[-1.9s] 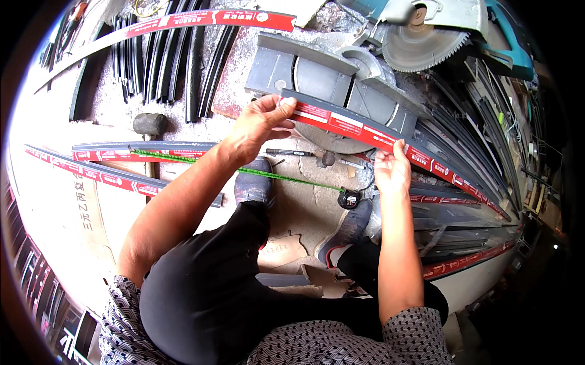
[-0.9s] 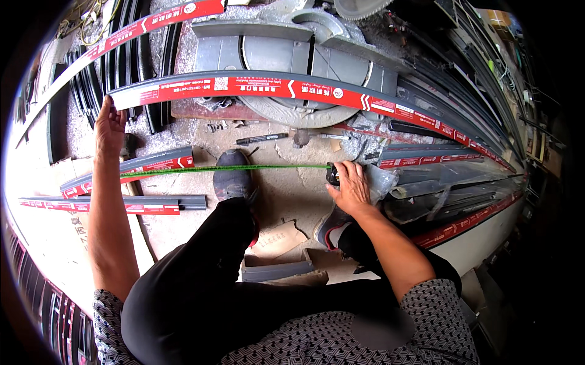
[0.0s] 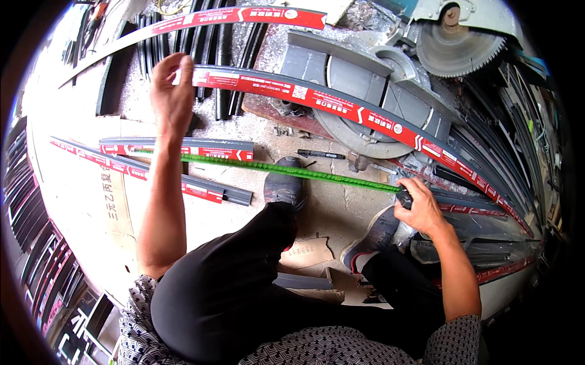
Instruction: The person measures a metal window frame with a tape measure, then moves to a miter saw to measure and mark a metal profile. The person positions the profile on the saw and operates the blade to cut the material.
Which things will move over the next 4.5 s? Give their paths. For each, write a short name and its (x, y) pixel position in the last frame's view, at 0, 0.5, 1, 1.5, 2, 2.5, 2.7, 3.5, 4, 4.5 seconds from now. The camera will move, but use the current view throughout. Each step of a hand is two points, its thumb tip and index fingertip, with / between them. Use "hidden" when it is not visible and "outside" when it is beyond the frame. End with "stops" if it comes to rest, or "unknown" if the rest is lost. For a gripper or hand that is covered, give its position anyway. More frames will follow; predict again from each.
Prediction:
long gray metal profile with red label film: (413, 137) (392, 122) (393, 121) (398, 124) (419, 137) (418, 136) stops
black tape measure with green blade: (405, 196) (443, 160) (448, 157) (449, 156) (445, 154) stops
left hand: (195, 60)/(186, 57) (296, 108)/(299, 76) (287, 99)/(292, 75) (287, 98)/(291, 75) (275, 97)/(284, 75) (272, 97)/(283, 74) (271, 97)/(283, 74) (271, 98)/(282, 74) (266, 95)/(276, 66) (255, 87)/(266, 70)
right hand: (400, 204)/(401, 182) (437, 164)/(437, 147) (442, 161)/(440, 146) (442, 158)/(443, 147) (434, 151)/(440, 146) (430, 154)/(437, 149) stops

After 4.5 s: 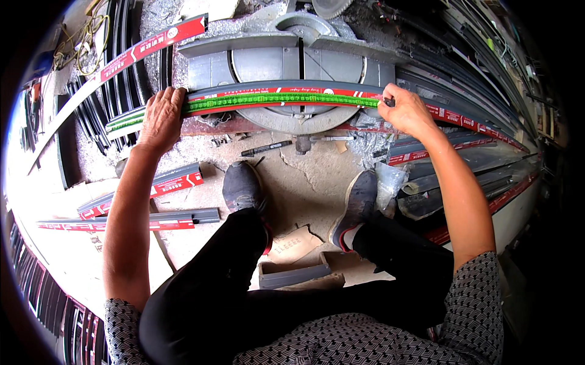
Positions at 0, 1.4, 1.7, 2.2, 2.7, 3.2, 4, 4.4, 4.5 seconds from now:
long gray metal profile with red label film: (355, 92) (316, 89) stops
black tape measure with green blade: (388, 102) (345, 96) stops
left hand: (179, 111)/(182, 91) (142, 124)/(147, 102) (142, 123)/(147, 101) (143, 121)/(147, 101) (146, 131)/(147, 93) (252, 128)/(266, 98) (309, 136)/(310, 91) stops
right hand: (381, 105)/(389, 100) (344, 100)/(350, 93) (340, 97)/(350, 90) stops

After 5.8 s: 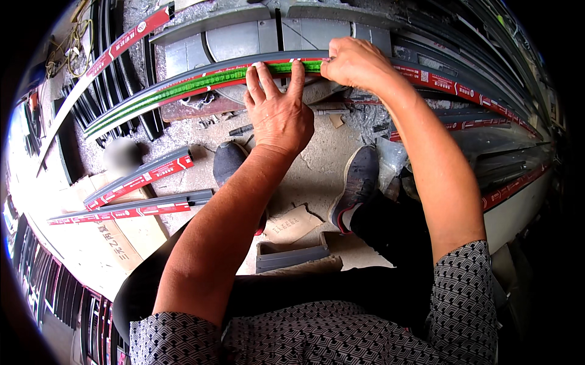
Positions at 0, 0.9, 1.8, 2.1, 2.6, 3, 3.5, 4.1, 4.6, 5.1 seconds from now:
black tape measure with green blade: (330, 62) (329, 62) (349, 64) (349, 64) (349, 64) (349, 64) (349, 64) hidden hidden hidden
white marker pen: (331, 111) (331, 111) (329, 110) (329, 116) (346, 102) (338, 98) (364, 35) (324, 41) (321, 44) (320, 46)
right hand: (327, 66)/(338, 59) (324, 65)/(340, 57) (324, 109)/(326, 117) (327, 108)/(329, 115) (343, 100)/(347, 101) (324, 102)/(329, 97) (347, 37)/(352, 32) (315, 49)/(316, 43) (312, 52)/(312, 47) (313, 53)/(312, 48)

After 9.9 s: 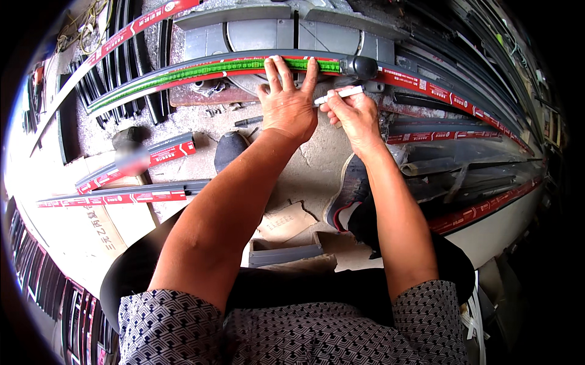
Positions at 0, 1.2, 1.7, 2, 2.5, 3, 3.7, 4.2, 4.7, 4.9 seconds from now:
long gray metal profile with red label film: (309, 56) (309, 56) (308, 61) (307, 62) (310, 67) (309, 64) (306, 41) (305, 36) stops
black tape measure with green blade: (360, 67) (351, 64) (325, 125) (320, 148) (323, 136) stops
white marker pen: (339, 95) (337, 122) stops
left hand: (309, 99)/(312, 61) (299, 96)/(305, 56) (190, 80)/(190, 54) (175, 91)/(175, 60) (174, 78)/(174, 69) (172, 79)/(172, 71) (169, 55)/(172, 44) stops
right hand: (328, 92)/(326, 97) (338, 66)/(356, 55) (315, 128)/(332, 115) (310, 151)/(323, 138) (347, 120)/(356, 110) (413, 94)/(415, 69) (413, 75)/(414, 58) (413, 70)/(414, 53) stops

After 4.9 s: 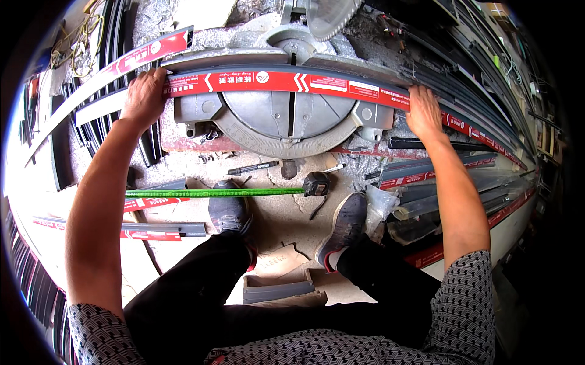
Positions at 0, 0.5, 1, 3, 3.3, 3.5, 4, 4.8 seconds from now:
miter saw head with teal handle and circular blade: (333, 16) (333, 16) (333, 16) hidden outside (376, 61) (365, 85) (359, 84)

